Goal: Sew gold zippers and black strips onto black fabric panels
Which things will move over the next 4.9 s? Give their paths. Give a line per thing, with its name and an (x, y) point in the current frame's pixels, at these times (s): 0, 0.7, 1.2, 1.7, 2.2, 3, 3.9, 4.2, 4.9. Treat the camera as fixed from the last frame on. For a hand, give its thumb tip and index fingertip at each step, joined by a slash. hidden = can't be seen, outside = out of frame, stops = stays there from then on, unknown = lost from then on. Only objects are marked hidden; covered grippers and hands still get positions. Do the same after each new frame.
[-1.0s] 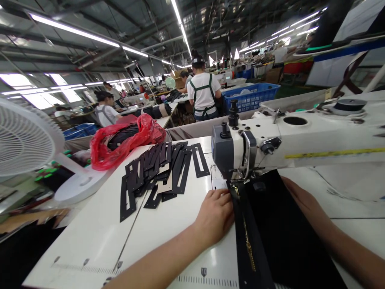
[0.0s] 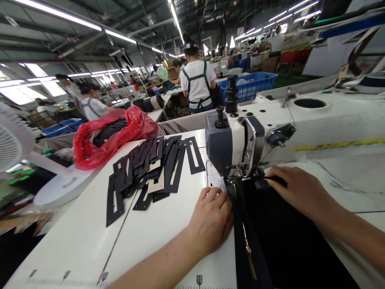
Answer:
black fabric panel with gold zipper and strip: (271, 233) (262, 237) (258, 236) (269, 224) (274, 232) (261, 230) (252, 207) (250, 202) (256, 192)
left hand: (231, 212)/(233, 209) (229, 209)/(236, 198) (232, 209)/(237, 201) (232, 213)/(239, 203) (232, 220)/(239, 210) (235, 214)/(237, 209) (230, 195)/(233, 193) (229, 200)/(234, 195) (229, 204)/(233, 198)
right hand: (263, 178)/(267, 180) (248, 208)/(237, 190) (248, 207)/(237, 189) (256, 244)/(243, 229) outside/(246, 271) (248, 216)/(236, 196) (240, 189)/(232, 185) (242, 190)/(232, 182) (244, 193)/(239, 191)

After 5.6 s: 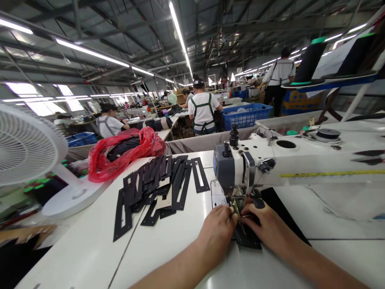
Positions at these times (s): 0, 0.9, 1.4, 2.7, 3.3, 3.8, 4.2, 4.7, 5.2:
black fabric panel with gold zipper and strip: (254, 218) (255, 211) (254, 209) (261, 205) (258, 201) stops
left hand: (235, 225)/(239, 217) (234, 224)/(238, 219) (235, 219)/(239, 214) (237, 227)/(242, 221) (229, 220)/(233, 211) (236, 222)/(236, 223) (237, 221)/(237, 220) (234, 217)/(234, 213) (233, 215)/(234, 214)
right hand: (244, 215)/(242, 217) (241, 207)/(243, 208) (239, 202)/(240, 205) (245, 227)/(240, 225) (248, 212)/(243, 216) (247, 223)/(238, 218) (250, 221)/(238, 217) (247, 214)/(237, 208) (245, 210)/(237, 208)

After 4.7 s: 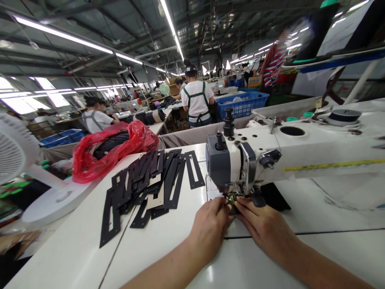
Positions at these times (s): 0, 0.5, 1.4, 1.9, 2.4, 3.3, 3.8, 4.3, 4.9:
black fabric panel with gold zipper and strip: (260, 194) (257, 194) (256, 193) (263, 193) (282, 226) (277, 216) (277, 211) (272, 232) (278, 230)
left hand: (230, 213)/(231, 209) (229, 211)/(231, 210) (228, 204)/(228, 206) (234, 218)/(233, 212) (248, 243)/(253, 225) (233, 264)/(248, 252) (289, 279)/(293, 250) (226, 217)/(231, 210) (231, 212)/(232, 210)
right hand: (244, 210)/(234, 203) (243, 207)/(234, 203) (242, 202)/(231, 199) (274, 213)/(269, 210) (276, 268)/(252, 270) unknown

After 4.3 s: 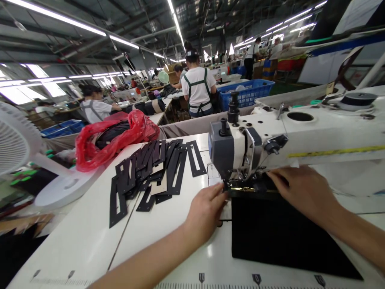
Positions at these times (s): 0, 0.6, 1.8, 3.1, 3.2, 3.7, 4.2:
black fabric panel with gold zipper and strip: (271, 215) (276, 214) (273, 202) (334, 284) outside outside outside
left hand: (227, 202)/(232, 196) (232, 198)/(233, 196) (232, 191)/(233, 191) (284, 265)/(265, 239) (283, 272)/(263, 242) outside/(227, 287) unknown
right hand: (265, 180)/(268, 183) (243, 196)/(232, 190) (243, 189)/(230, 186) outside/(330, 262) outside outside outside

